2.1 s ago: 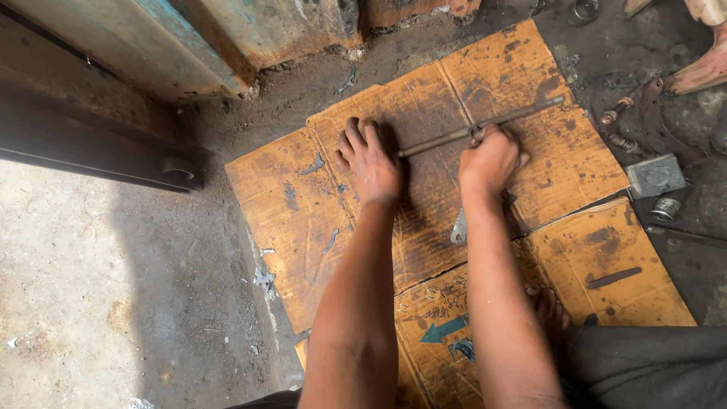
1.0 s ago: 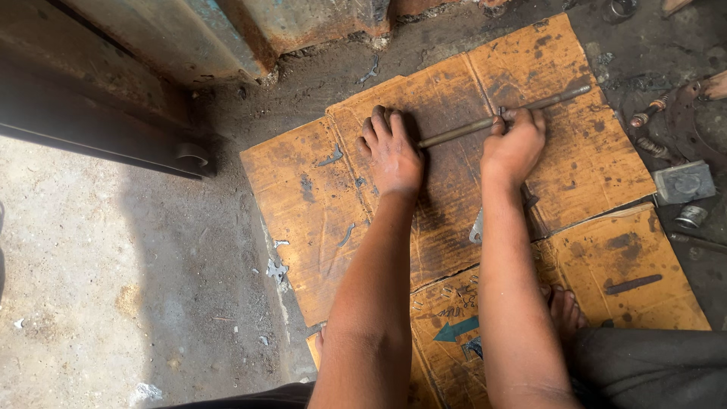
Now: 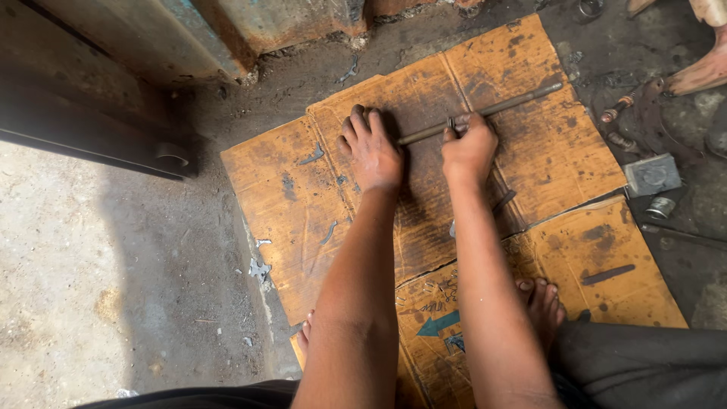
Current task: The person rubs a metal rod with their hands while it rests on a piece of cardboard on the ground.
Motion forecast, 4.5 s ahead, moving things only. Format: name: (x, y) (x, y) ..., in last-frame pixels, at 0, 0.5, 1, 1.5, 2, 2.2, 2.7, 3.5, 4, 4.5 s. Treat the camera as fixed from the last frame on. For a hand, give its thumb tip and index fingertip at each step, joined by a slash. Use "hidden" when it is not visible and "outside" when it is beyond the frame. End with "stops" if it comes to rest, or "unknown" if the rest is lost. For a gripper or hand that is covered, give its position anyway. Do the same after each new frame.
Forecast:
small metal scraper blade: (451, 124) (448, 128) (458, 125) (429, 130) (427, 134) (434, 132) (425, 134) (408, 135) (435, 134) (454, 121)
left hand: (384, 139)/(375, 112) (385, 143)/(371, 114) (383, 139)/(371, 113) (377, 133)/(366, 108) (382, 138)/(366, 114) (380, 133)/(364, 108) (381, 132)/(365, 109) (398, 140)/(364, 113) (381, 137)/(364, 113) (379, 134)/(366, 112)
right hand: (450, 128)/(458, 121) (445, 133)/(455, 124) (454, 130)/(456, 124) (428, 133)/(434, 127) (423, 135)/(430, 131) (430, 132)/(434, 130) (423, 134)/(430, 131) (407, 141)/(415, 136) (431, 135)/(435, 133) (452, 127)/(459, 122)

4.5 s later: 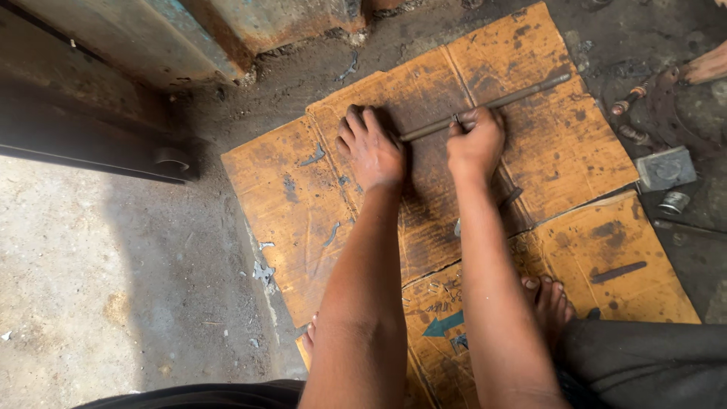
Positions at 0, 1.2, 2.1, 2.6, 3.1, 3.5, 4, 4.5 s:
long metal rod: (473, 114) (473, 115) (473, 115) (476, 113) (478, 117) (490, 112) (705, 56) outside
small metal scraper blade: (458, 119) (449, 121) (437, 126) (429, 122) (623, 114) (606, 185) (588, 256) (574, 266)
left hand: (381, 135)/(368, 112) (383, 136)/(369, 114) (383, 135)/(369, 113) (385, 131)/(370, 111) (394, 135)/(372, 116) (431, 146)/(411, 144) (578, 100)/(527, 120) outside
right hand: (456, 125)/(464, 121) (447, 129)/(456, 123) (433, 133)/(443, 130) (430, 130)/(438, 124) (632, 120)/(638, 110) (725, 143)/(701, 119) (593, 268)/(595, 255) (578, 271)/(583, 259)

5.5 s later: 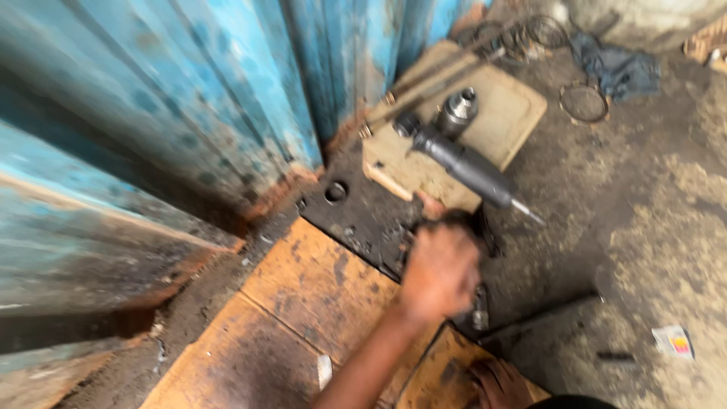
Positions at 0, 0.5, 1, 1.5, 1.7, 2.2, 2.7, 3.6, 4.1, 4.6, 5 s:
shorter dark metal rod with bolt head: (541, 316) (541, 316) (550, 319) (481, 330) (461, 343) (282, 375) (242, 373) (256, 356) (246, 322) (200, 372) (216, 368)
small metal scraper blade: hidden hidden hidden (475, 375) (502, 377) (491, 376) (481, 367) stops
left hand: (469, 268)/(471, 257) (504, 340)/(504, 324) (486, 335)/(486, 328) (449, 345)/(449, 345) (411, 357)/(421, 365) (200, 391)/(232, 391) outside (298, 333)/(291, 310) (248, 354)/(216, 356) (125, 382)/(106, 386) (134, 394)/(141, 394)
right hand: (474, 380)/(472, 364) (478, 390)/(476, 373) (478, 389)/(475, 375) (482, 389)/(477, 373) (504, 392)/(498, 376) (494, 383)/(490, 371) (484, 371)/(479, 362) stops

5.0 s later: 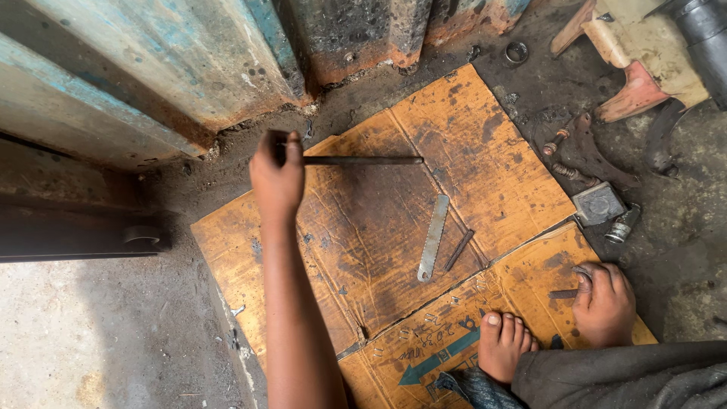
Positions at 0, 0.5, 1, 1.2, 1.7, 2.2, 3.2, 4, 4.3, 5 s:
shorter dark metal rod with bolt head: (350, 160) (350, 172) (348, 160) (348, 157) (357, 173) (380, 164) (389, 174) stops
small metal scraper blade: (582, 272) (581, 271) (583, 267) (557, 243) (489, 182) (416, 116) (411, 173) (421, 170) (433, 160) (450, 157)
left hand: (294, 138)/(294, 145) (293, 176)/(275, 152) (290, 151)/(303, 158) (296, 141)/(309, 147) (305, 170)/(306, 173) (325, 167)/(328, 173) (340, 186)/(338, 179) (341, 187)/(338, 181) (342, 186)/(340, 182) (343, 188)/(337, 192)
right hand: (580, 275)/(581, 267) (581, 275)/(582, 268) (579, 276)/(581, 266) (571, 282)/(574, 268) (614, 156)/(587, 138) (411, 117)/(411, 108) (404, 182)/(410, 169) (417, 169)/(423, 166) (432, 165)/(440, 159) (442, 165)/(455, 155)

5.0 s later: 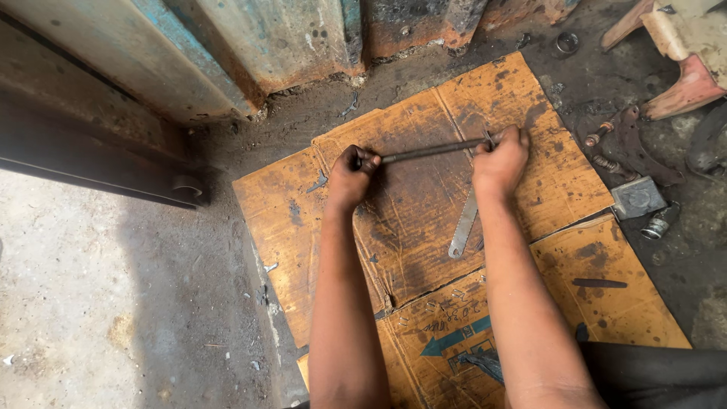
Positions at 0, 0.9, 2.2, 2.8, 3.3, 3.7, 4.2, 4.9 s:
small metal scraper blade: (490, 140) (448, 140) (434, 137) (457, 129) (449, 129) (399, 158) (399, 158) (452, 135)
right hand: (481, 148)/(495, 139) (441, 149)/(446, 140) (432, 143)/(434, 138) (451, 131)/(453, 127) (442, 132)/(447, 127) (401, 154)/(406, 148) (404, 151)/(412, 146) (441, 137)/(441, 134)

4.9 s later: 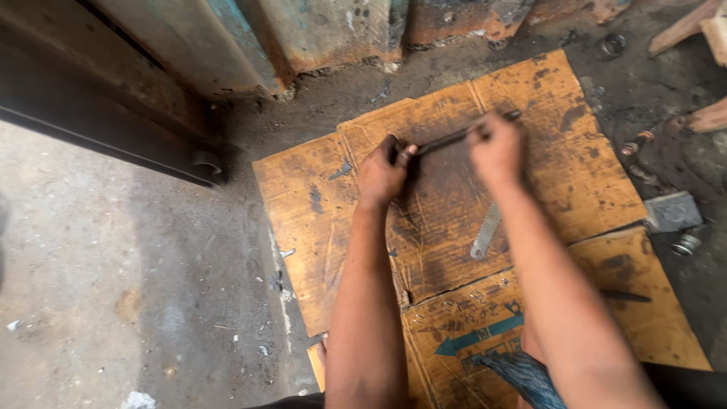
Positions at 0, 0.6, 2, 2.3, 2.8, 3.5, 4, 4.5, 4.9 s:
small metal scraper blade: (479, 132) (484, 120) (421, 145) (504, 118) (497, 122) (496, 119) (413, 139) (433, 134) (499, 119)
left hand: (417, 148)/(399, 152) (414, 152)/(395, 149) (413, 146)/(393, 146) (415, 154)/(393, 150) (413, 150)/(393, 149) (406, 143)/(391, 139) (402, 142)/(393, 145) stops
right hand: (467, 133)/(468, 130) (470, 122)/(471, 120) (423, 145)/(422, 141) (496, 118)/(492, 118) (492, 121)/(492, 116) (494, 115)/(498, 113) (420, 138)/(422, 133) (439, 134)/(437, 127) (499, 122)/(496, 117)

